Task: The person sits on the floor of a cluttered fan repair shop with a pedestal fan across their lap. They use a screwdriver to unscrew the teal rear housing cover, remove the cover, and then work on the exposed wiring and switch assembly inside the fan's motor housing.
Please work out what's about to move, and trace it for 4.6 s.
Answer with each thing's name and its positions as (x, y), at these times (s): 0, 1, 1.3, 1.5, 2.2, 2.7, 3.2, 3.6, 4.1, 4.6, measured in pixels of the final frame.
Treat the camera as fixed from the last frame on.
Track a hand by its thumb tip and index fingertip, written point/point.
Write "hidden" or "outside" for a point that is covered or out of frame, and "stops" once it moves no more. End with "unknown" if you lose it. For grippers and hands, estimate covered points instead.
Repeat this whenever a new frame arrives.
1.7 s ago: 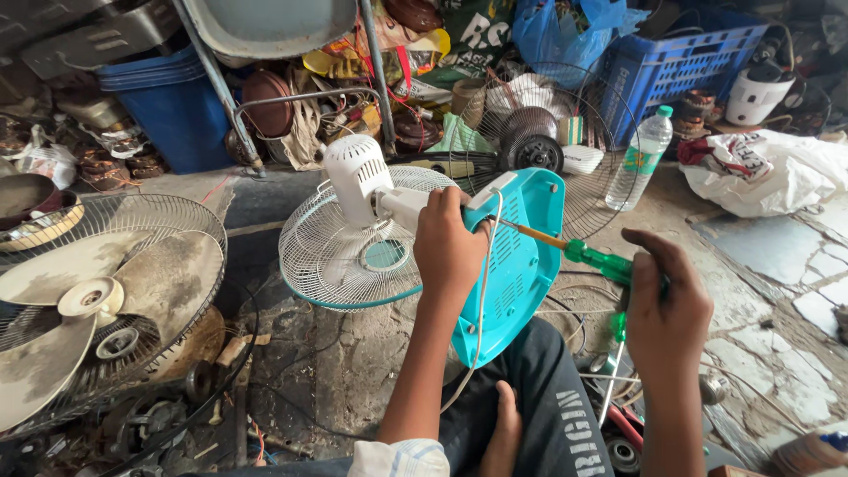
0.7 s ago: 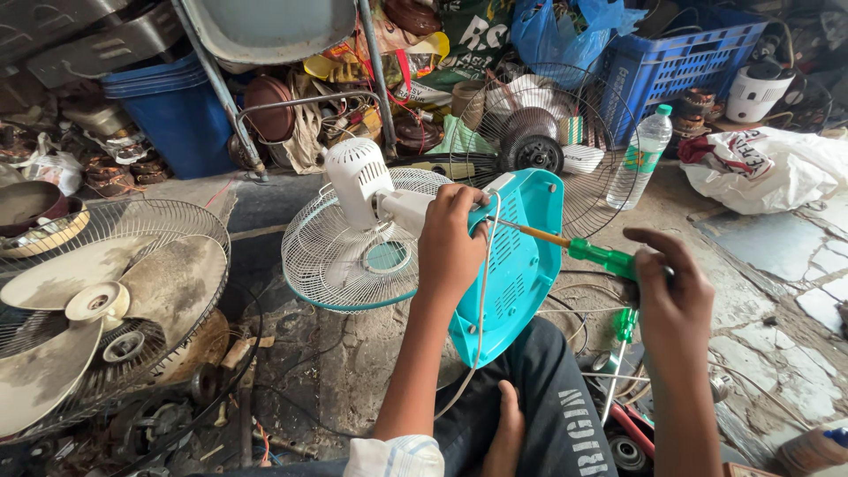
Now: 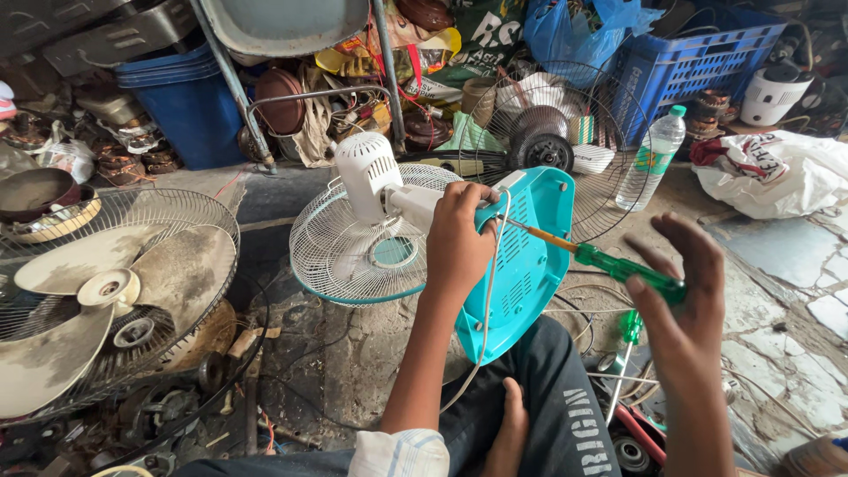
white and teal fan: (432, 225) (433, 224) (430, 228) (434, 229) (439, 230) (439, 230) (433, 228) (453, 228) stops
green-handled screwdriver with yellow shaft: (594, 256) (534, 429) (534, 429) (534, 429) (534, 429) (534, 429) (533, 410) (595, 378) (562, 367) (558, 367)
left hand: (498, 222)/(491, 198) (500, 220)/(492, 200) (497, 224)/(491, 200) (503, 217)/(493, 194) (523, 217)/(509, 185) (527, 223)/(510, 190) (494, 229)/(482, 197) (482, 227)/(469, 210) stops
right hand: (647, 262)/(654, 231) (538, 319)/(534, 297) (509, 224)/(509, 215) (515, 213)/(513, 209) (327, 412)/(333, 399) (446, 443)/(424, 400) (552, 430)/(549, 385) (612, 414)/(616, 402) (583, 408)/(584, 394) (577, 411)/(579, 395)

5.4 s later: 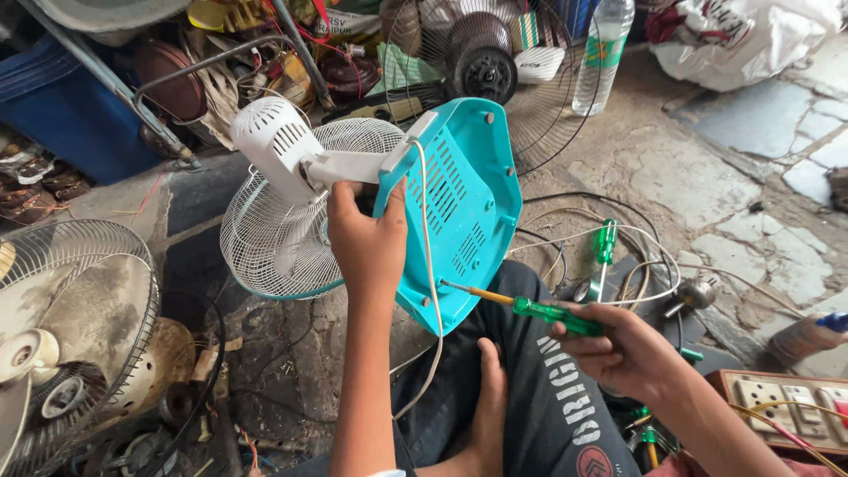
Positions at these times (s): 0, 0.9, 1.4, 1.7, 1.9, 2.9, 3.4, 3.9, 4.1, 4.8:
white and teal fan: (378, 188) (378, 200) (384, 216) stops
green-handled screwdriver with yellow shaft: (522, 305) (508, 336) (507, 376) (510, 366) (509, 380) (516, 377) (514, 369) (514, 369) (510, 373) (521, 367)
left hand: (402, 178)/(373, 189) (445, 316)/(436, 303) (457, 330)/(439, 311) (464, 334)/(445, 310) (463, 346)/(457, 328) (500, 331)/(497, 325) (501, 338)/(496, 323) (500, 326)/(492, 326) (497, 331)/(495, 314) (489, 327)/(477, 304)
right hand: (580, 304)/(562, 312) (544, 341)/(540, 328) (548, 373)/(539, 370) (550, 355)/(547, 340) (554, 357)/(546, 357) (549, 370)/(556, 367) (566, 362)/(563, 355) (559, 365)/(558, 351) (565, 370)/(568, 350) (574, 341)/(576, 360)

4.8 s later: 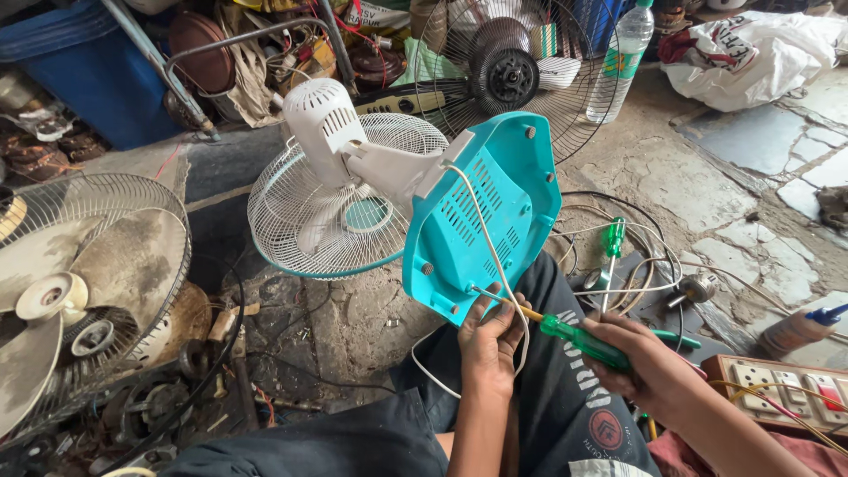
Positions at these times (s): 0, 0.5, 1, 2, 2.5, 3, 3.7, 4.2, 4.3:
green-handled screwdriver with yellow shaft: (551, 325) (550, 323) (550, 328) (595, 314) (569, 316) (561, 319) (572, 299) (576, 290) (576, 285)
left hand: (508, 302)/(496, 282) (519, 304)/(500, 282) (513, 298)/(507, 275) (466, 284)/(472, 281) (463, 293)/(474, 294) stops
right hand: (586, 320)/(586, 339) (588, 326)/(581, 317) (582, 340)/(572, 332) (611, 341)/(614, 316) (586, 336)/(584, 318) (579, 337)/(577, 320) (591, 323)/(590, 298) (597, 295)/(591, 279) (593, 313)/(587, 289)

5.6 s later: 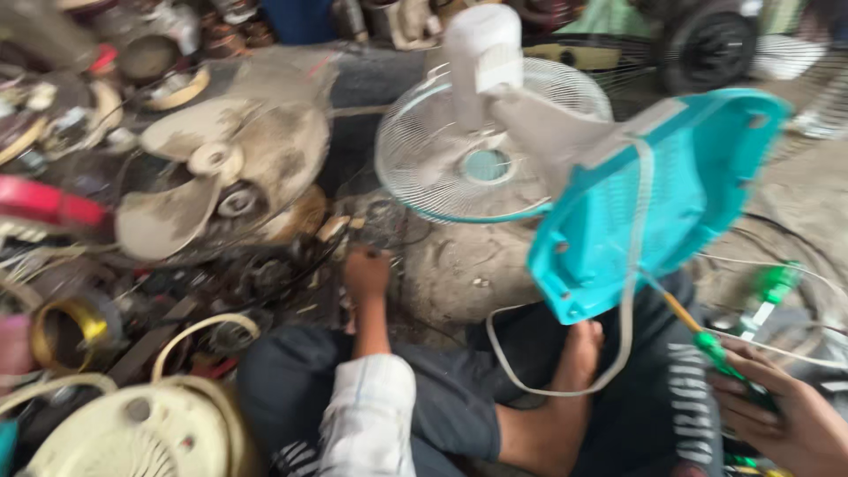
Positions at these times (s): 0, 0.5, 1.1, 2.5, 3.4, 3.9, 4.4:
white and teal fan: (570, 172) (570, 172) (545, 161) stops
green-handled screwdriver with yellow shaft: (708, 343) (693, 338) (706, 328) (669, 353) (680, 347) stops
left hand: (385, 242)/(374, 242) (471, 238)/(476, 198) (568, 314)/(567, 300) (571, 324)/(572, 311) (577, 319)/(578, 309) (581, 316)/(581, 304) (555, 331)/(556, 295)
right hand: (728, 353)/(709, 356) (718, 349)/(714, 327) (722, 357)/(734, 341) (675, 376)/(684, 357) (708, 357)/(699, 351) (700, 354)/(693, 349) (705, 359)/(687, 346)

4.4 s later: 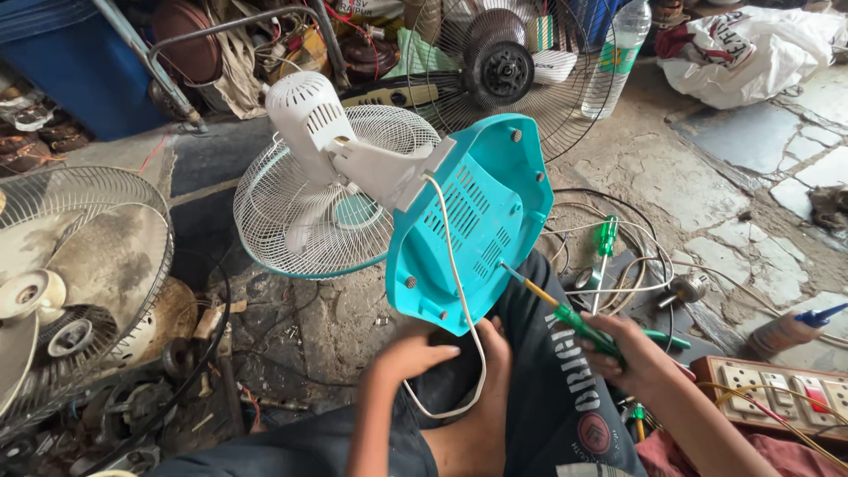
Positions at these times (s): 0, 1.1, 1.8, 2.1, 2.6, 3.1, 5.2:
green-handled screwdriver with yellow shaft: (563, 311) (568, 307) (569, 310) (572, 308) (572, 306) (572, 308) (562, 284)
left hand: (461, 345)/(453, 311) (547, 267)/(536, 271) (537, 272)/(529, 258) (545, 267)/(534, 264) (533, 273)/(527, 267) (516, 269)/(515, 260) (372, 381)/(385, 373)
right hand: (581, 321)/(567, 314) (579, 325)/(597, 289) (612, 312)/(601, 308) (594, 328)/(589, 307) (595, 336)/(596, 320) (604, 334)/(595, 313) (595, 314)/(591, 293)

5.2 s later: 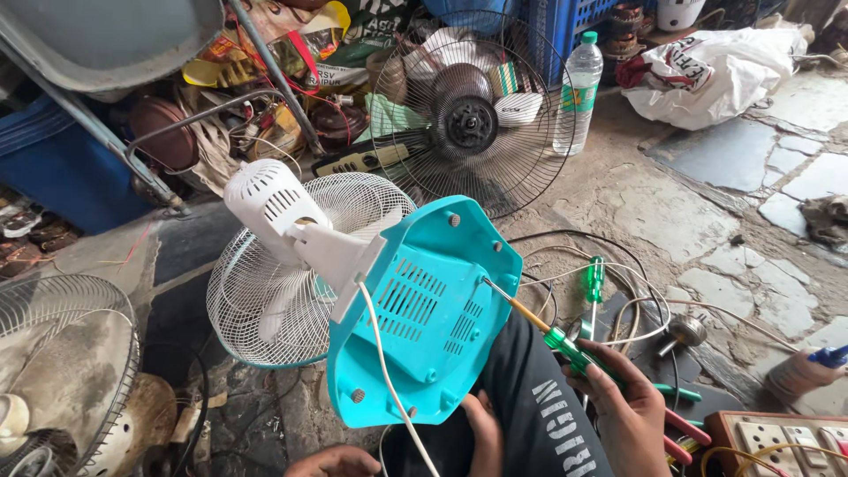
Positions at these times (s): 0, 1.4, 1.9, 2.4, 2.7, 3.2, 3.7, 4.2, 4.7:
green-handled screwdriver with yellow shaft: (554, 338) (550, 310) (558, 309) (555, 319) (559, 301) (563, 294) (568, 293) (561, 301) (564, 292)
left hand: (365, 469)/(379, 457) (430, 244)/(395, 232) (433, 245)/(399, 230) (450, 236)/(408, 205) (538, 304)/(535, 315) (531, 280)/(522, 279) (526, 281)/(522, 278) (516, 279)/(515, 265) (535, 275)/(530, 279)
right hand: (593, 369)/(586, 344) (580, 324)/(576, 315) (575, 324)/(571, 315) (568, 323)/(563, 319) (567, 324)/(571, 293) (581, 313)/(576, 298) (589, 310)/(584, 289) stops

